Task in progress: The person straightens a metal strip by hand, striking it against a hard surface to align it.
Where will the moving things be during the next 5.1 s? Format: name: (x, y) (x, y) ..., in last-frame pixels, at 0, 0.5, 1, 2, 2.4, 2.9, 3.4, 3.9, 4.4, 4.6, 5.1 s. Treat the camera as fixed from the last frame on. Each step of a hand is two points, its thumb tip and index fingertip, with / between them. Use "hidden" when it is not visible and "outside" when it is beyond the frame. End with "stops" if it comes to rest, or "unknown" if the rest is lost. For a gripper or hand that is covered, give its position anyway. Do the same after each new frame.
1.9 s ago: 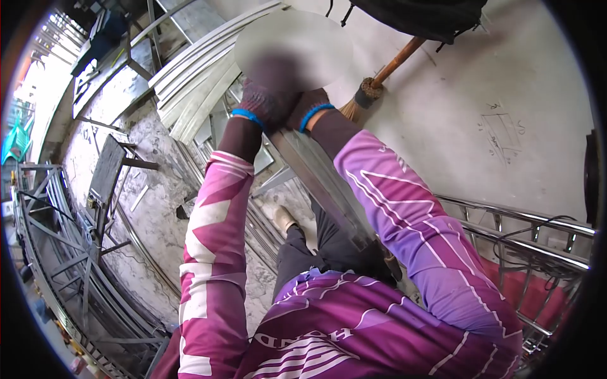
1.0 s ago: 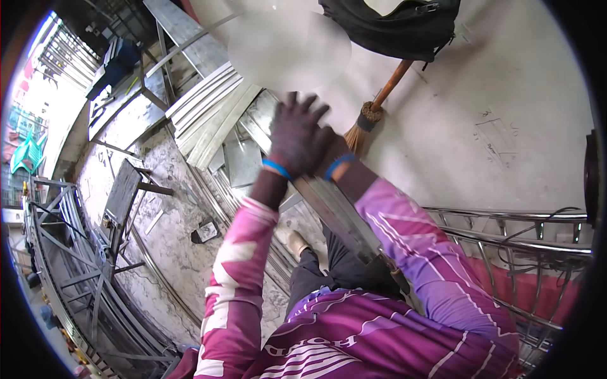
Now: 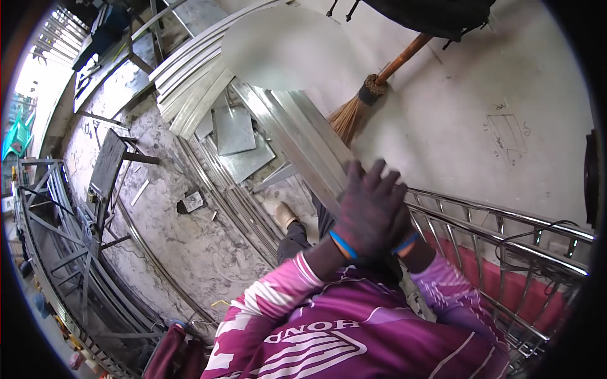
left hand: (396, 203)/(398, 172) (323, 84)/(320, 61) (380, 179)/(381, 148) (336, 100)/(331, 75) (375, 163)/(371, 140) (322, 86)/(320, 67) (393, 194)/(389, 170) (358, 134)/(355, 115) (332, 109)/(332, 95) (322, 96)/(324, 83) (376, 169)/(374, 148)
right hand: (352, 204)/(351, 177) (286, 117)/(289, 100) (339, 189)/(338, 163) (298, 128)/(298, 107) (333, 182)/(330, 157) (291, 114)/(293, 100) (350, 200)/(348, 172) (319, 158)/(319, 136) (293, 133)/(293, 111) (290, 124)/(292, 108) (336, 186)/(336, 159)

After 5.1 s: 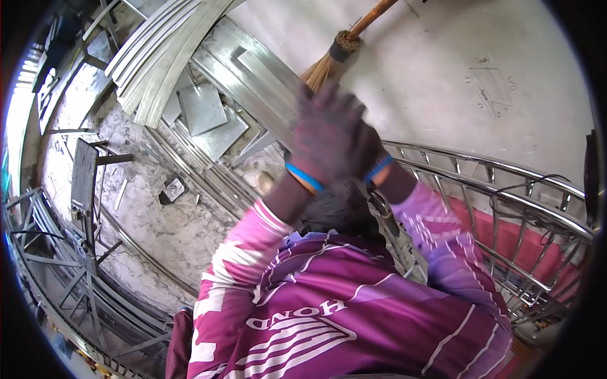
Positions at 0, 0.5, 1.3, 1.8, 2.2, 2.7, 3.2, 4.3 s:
dark gray sanding block: hidden hidden hidden (298, 104) (300, 136) (324, 222) hidden (342, 212)
left hand: (360, 127)/(356, 105) (351, 116)/(346, 93) (293, 78)/(277, 43) (320, 171)/(313, 148) (312, 160)/(266, 136) (327, 231)/(326, 219) (377, 225)/(375, 208) (342, 227)/(340, 219)
right hand: (319, 148)/(316, 121) (307, 137)/(303, 113) (247, 69)/(241, 41) (304, 106)/(312, 65) (358, 161)/(361, 120) (376, 227)/(384, 201) (375, 226)/(379, 204) (391, 240)/(376, 227)

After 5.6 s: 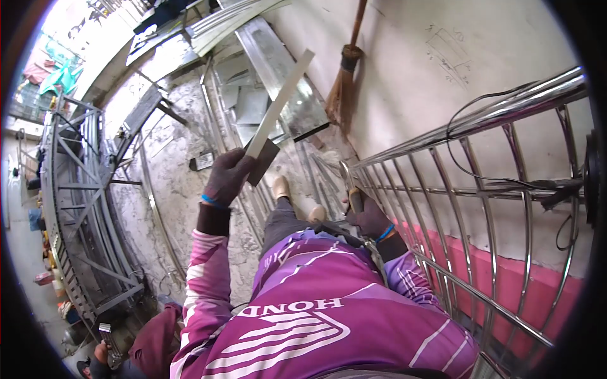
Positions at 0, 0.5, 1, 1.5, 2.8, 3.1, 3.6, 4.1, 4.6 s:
dark gray sanding block: (262, 161) (300, 193) (278, 210) (243, 127) (241, 63) (247, 63) (250, 62) (252, 61) (252, 57)
long flat metal strip: (281, 102) (337, 130) (313, 143) (296, 148) (284, 90) (288, 90) (296, 101) (293, 98) (295, 95)
locking pliers clamp: (352, 189) (396, 89) (394, 51) (389, 141) (371, 182) (356, 207) (358, 179) (342, 174) (330, 169)
left hand: (252, 157)/(255, 161) (283, 195)/(287, 195) (259, 215)/(260, 218) (239, 134)/(236, 132) (285, 83)/(260, 67) (293, 89)/(256, 67) (295, 93)/(260, 68) (292, 91)/(268, 63) (296, 97)/(270, 62)
right hand: (349, 220)/(346, 202) (363, 109)/(374, 93) (380, 51)/(373, 51) (371, 160)/(368, 136) (354, 191)/(356, 176) (343, 223)/(343, 205) (346, 200)/(343, 174) (333, 185)/(328, 158) (319, 171)/(322, 148)

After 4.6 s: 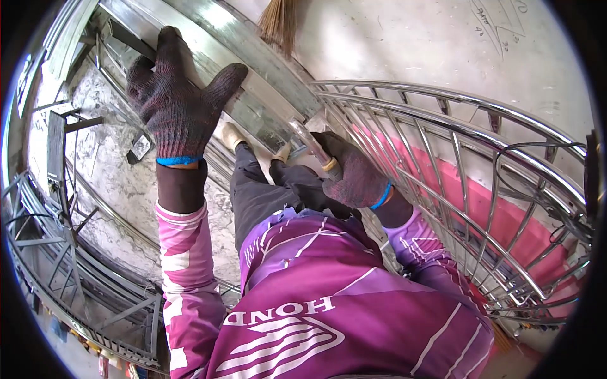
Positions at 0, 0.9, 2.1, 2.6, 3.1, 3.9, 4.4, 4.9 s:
dark gray sanding block: (132, 40) (140, 50) (141, 54) (141, 54) (129, 50) (267, 138) (265, 72) (226, 54)
long flat metal strip: (249, 83) (230, 62) (216, 49) (221, 50) (211, 37) (185, 24) stops
locking pliers clamp: (322, 156) (318, 143) (316, 142) (311, 134) (312, 131) (331, 156) stops
left hand: (242, 74)/(169, 31) (240, 71)/(167, 32) (234, 68)/(162, 35) (234, 67)/(164, 36) (223, 69)/(147, 49) (286, 159)/(226, 112) (191, 106)/(179, 74) (246, 28)/outside
right hand: (317, 178)/(307, 138) (323, 167)/(305, 123) (325, 174)/(304, 124) (318, 164)/(315, 143) (315, 163)/(314, 144) (309, 163)/(287, 138) (277, 50)/(256, 10) (205, 93)/(182, 49)

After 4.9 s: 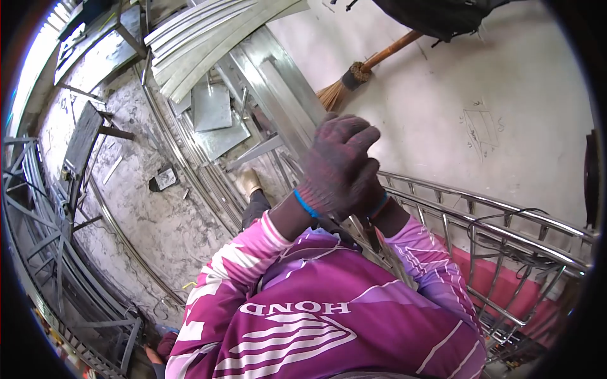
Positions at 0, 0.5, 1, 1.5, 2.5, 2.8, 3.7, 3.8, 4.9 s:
dark gray sanding block: (342, 159) (323, 142) (303, 124) (294, 127) (280, 114) (288, 120) (312, 140) (309, 139) hidden
left hand: (372, 160)/(374, 136) (322, 60)/(316, 46) (382, 130)/(384, 110) (356, 128)/(355, 116) (346, 101)/(340, 100) (306, 43)/(299, 46) (384, 142)/(380, 128) (368, 147)/(366, 134) (328, 72)/(322, 64)
right hand: (322, 177)/(319, 146) (265, 97)/(255, 74) (301, 130)/(292, 100) (311, 144)/(295, 118) (302, 124)/(290, 113) (269, 89)/(263, 76) (322, 158)/(310, 133) (310, 158)/(302, 129) (272, 113)/(266, 84)

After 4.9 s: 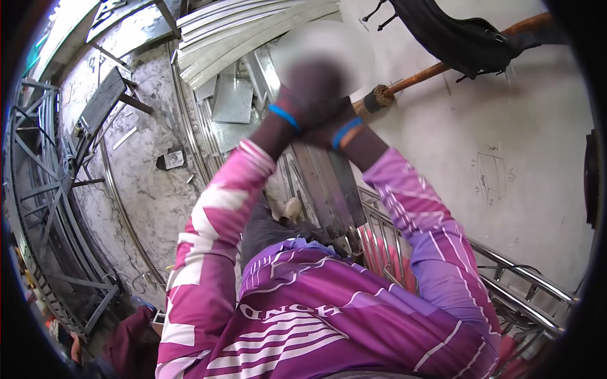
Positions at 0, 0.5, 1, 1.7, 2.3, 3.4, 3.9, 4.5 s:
left hand: (347, 90)/(343, 81) (374, 178)/(374, 152) (369, 165)/(363, 148) (341, 87)/(337, 80) (374, 199)/(370, 183) (342, 93)/(336, 67) (371, 189)/(372, 165) (337, 90)/(332, 70)
right hand: (284, 119)/(285, 89) (316, 194)/(319, 150) (309, 180)/(304, 147) (288, 128)/(283, 91) (323, 205)/(318, 175) (283, 122)/(283, 91) unknown

